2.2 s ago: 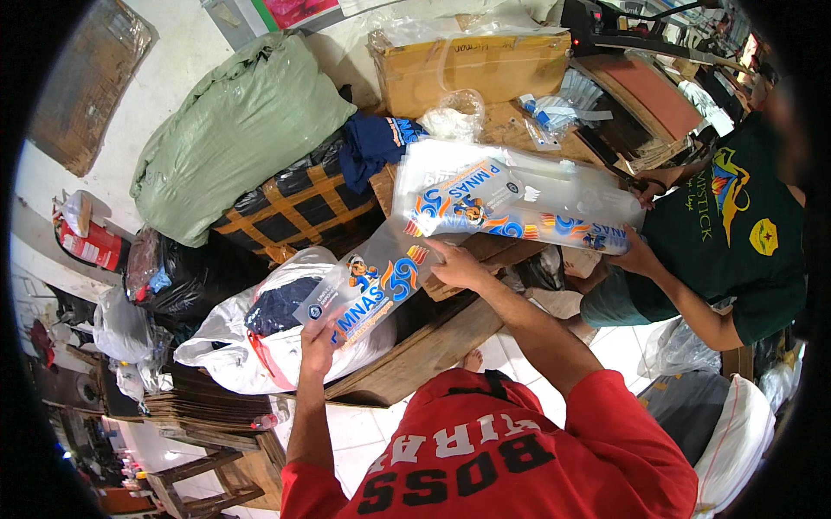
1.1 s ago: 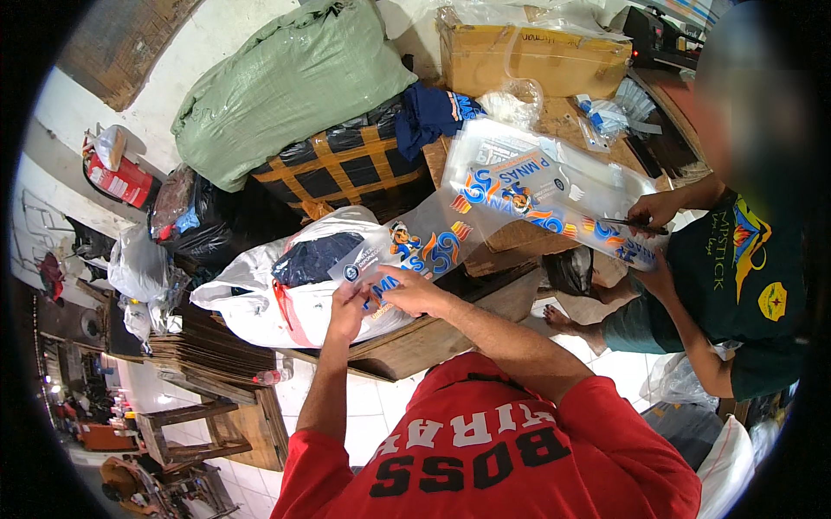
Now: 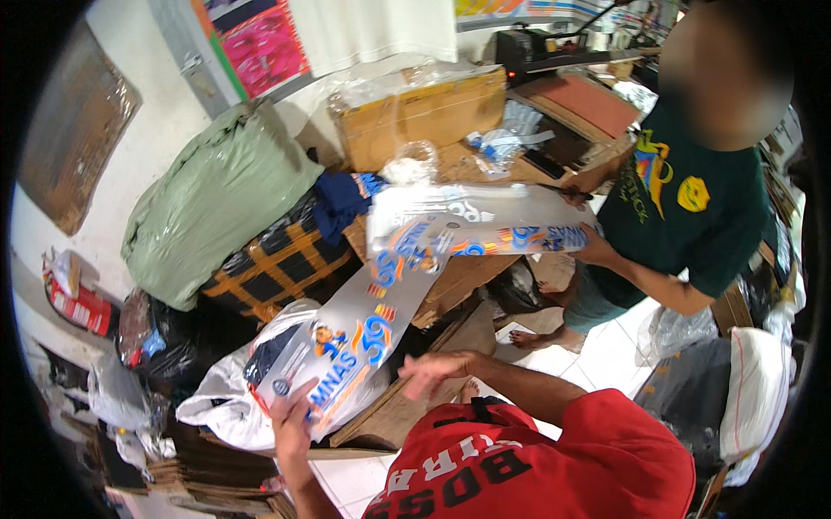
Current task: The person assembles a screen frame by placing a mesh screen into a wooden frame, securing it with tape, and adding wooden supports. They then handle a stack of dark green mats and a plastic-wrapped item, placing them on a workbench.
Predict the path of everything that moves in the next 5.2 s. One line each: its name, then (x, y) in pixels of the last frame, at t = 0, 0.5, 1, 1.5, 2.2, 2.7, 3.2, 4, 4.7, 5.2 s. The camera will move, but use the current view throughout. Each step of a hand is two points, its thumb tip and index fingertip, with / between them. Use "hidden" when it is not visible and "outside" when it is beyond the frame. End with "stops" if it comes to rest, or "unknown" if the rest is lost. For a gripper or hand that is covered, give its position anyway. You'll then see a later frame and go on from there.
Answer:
film strip with colorful PIMNAS 39 print: (367, 311) (417, 378) (557, 386) (666, 310) (675, 222) (637, 212) (641, 224) (647, 242) (677, 262) (712, 319)
large black scissors: hidden hidden hidden hidden (611, 42) (611, 42) (611, 42) (612, 39) (680, 169) (712, 291)
left hand: (304, 399)/(296, 378) (322, 418)/(313, 379) (561, 377)/(561, 356) (670, 311)/(655, 297) (678, 236)/(668, 231) (634, 215)/(629, 218) (612, 224)/(608, 227) (658, 245)/(658, 253) (687, 269)/(680, 271) (719, 325)/(713, 332)
right hand: (403, 354)/(398, 375) (485, 372)/(481, 367) (580, 400)/(585, 392) (675, 329)/(674, 309) (690, 222)/(682, 214) (672, 165)/(666, 159) (648, 102)/(644, 102) (608, 51)/(607, 50) (670, 181)/(666, 181) (704, 301)/(698, 305)

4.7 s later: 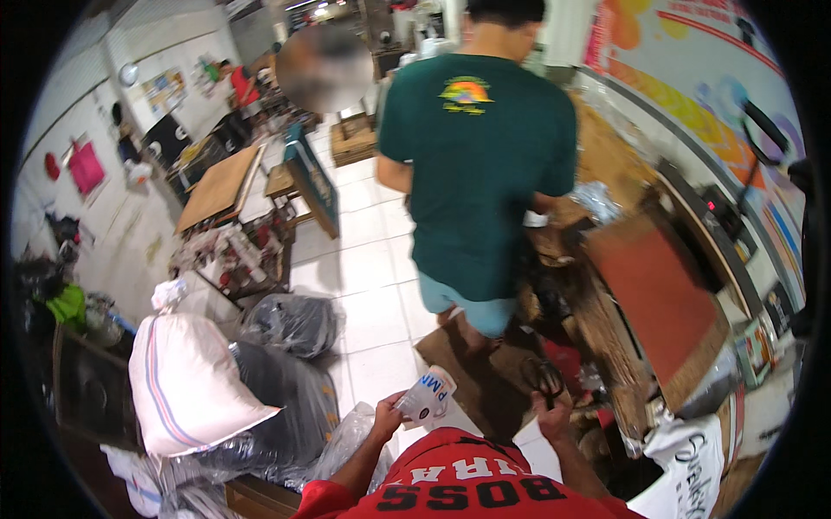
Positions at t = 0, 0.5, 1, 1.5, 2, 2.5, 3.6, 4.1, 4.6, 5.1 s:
film strip with colorful PIMNAS 39 print: (426, 396) (331, 319) (302, 220) (346, 162) (399, 145) (429, 162) (456, 160) (461, 167) (456, 166) (452, 165)
large black scissors: (544, 385) (361, 286) (330, 192) (365, 152) (414, 137) (424, 146) (458, 156) (464, 165) (461, 162) (456, 161)
curled stack of printed transfer film: (454, 112) (454, 112) (454, 112) (454, 112) (454, 112) (512, 138) (517, 140) (516, 132) (518, 146) (512, 135)
left hand: (406, 403)/(412, 393) (315, 330)/(319, 321) (293, 232)/(302, 230) (332, 165)/(340, 166) (397, 119)/(405, 128) (513, 138)/(516, 141) (521, 142)/(521, 139) (516, 135)/(514, 134) (518, 143)/(515, 146) (510, 134)/(514, 129)
right hand: (536, 396)/(541, 394) (358, 312)/(363, 300) (322, 219)/(327, 215) (352, 171)/(358, 173) (403, 156)/(408, 160) (414, 164)/(411, 167) (446, 167)/(443, 172) (449, 174)/(448, 180) (445, 175)/(462, 180) (442, 173)/(442, 179)

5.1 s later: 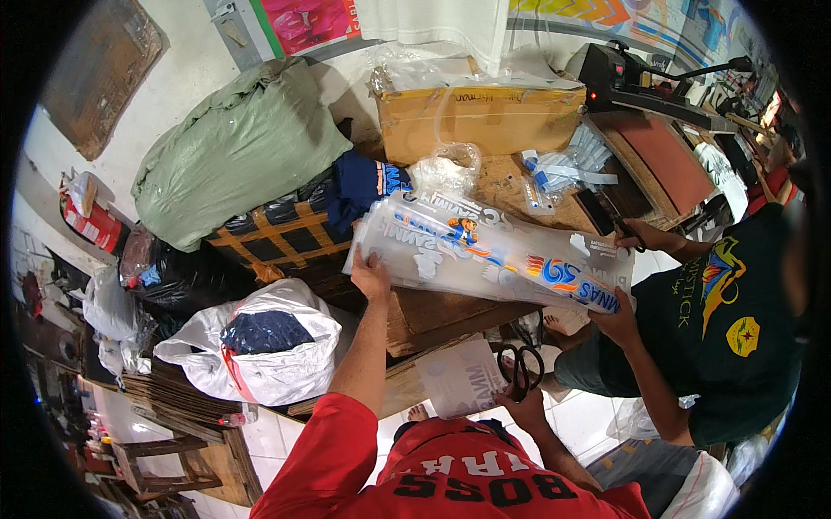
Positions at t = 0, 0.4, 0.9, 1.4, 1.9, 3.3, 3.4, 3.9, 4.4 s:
film strip with colorful PIMNAS 39 print: (460, 379) (455, 385) (452, 385) (456, 384) (462, 381) (431, 398) (419, 406) (331, 469) outside
large black scissors: (519, 374) (514, 382) (512, 383) (515, 376) (519, 372) (484, 374) (469, 378) (338, 436) (261, 496)
long film strips with white print: hidden hidden hidden hidden (445, 274) (285, 260) (240, 272) (140, 490) hidden
left hand: (373, 253)/(361, 243) (374, 255)/(374, 241) (372, 243)/(369, 246) (396, 249)/(381, 241) (392, 240)/(383, 240) (209, 260)/(204, 249) (156, 292)/(148, 278) unknown
right hand: (496, 397)/(507, 397) (490, 407)/(502, 406) (489, 406)/(500, 406) (493, 402)/(503, 401) (498, 397)/(508, 395) (470, 405)/(482, 400) (457, 410)/(468, 405) (355, 461)/(359, 455) (282, 507)/(279, 500)

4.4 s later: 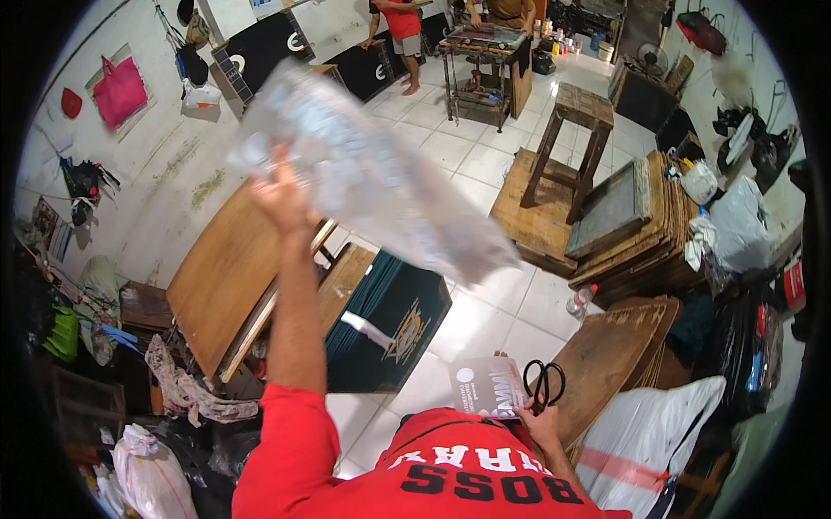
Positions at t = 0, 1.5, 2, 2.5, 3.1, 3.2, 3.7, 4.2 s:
film strip with colorful PIMNAS 39 print: (488, 387) (397, 115) (312, 134) (223, 171) (194, 217) (193, 217) (178, 224) (210, 268)
large black scissors: (543, 388) (406, 90) (311, 110) (213, 152) (174, 209) (172, 210) (157, 240) (148, 274)
long film strips with white print: (370, 175) (302, 156) (260, 292) (288, 283) (257, 230) stops
left hand: (282, 147)/(280, 140) (266, 129)/(261, 132) (267, 305)/(270, 315) (323, 246)/(339, 247) (179, 108)/(171, 114) (179, 105)/(171, 113) (187, 200)/(192, 220) (222, 257)/(223, 265)
right hand: (517, 408)/(527, 411) (415, 108)/(420, 104) (318, 122)/(320, 116) (225, 158)/(225, 153) (189, 205)/(187, 202) (187, 206)/(185, 203) (170, 227)/(165, 229) (159, 262)/(157, 263)

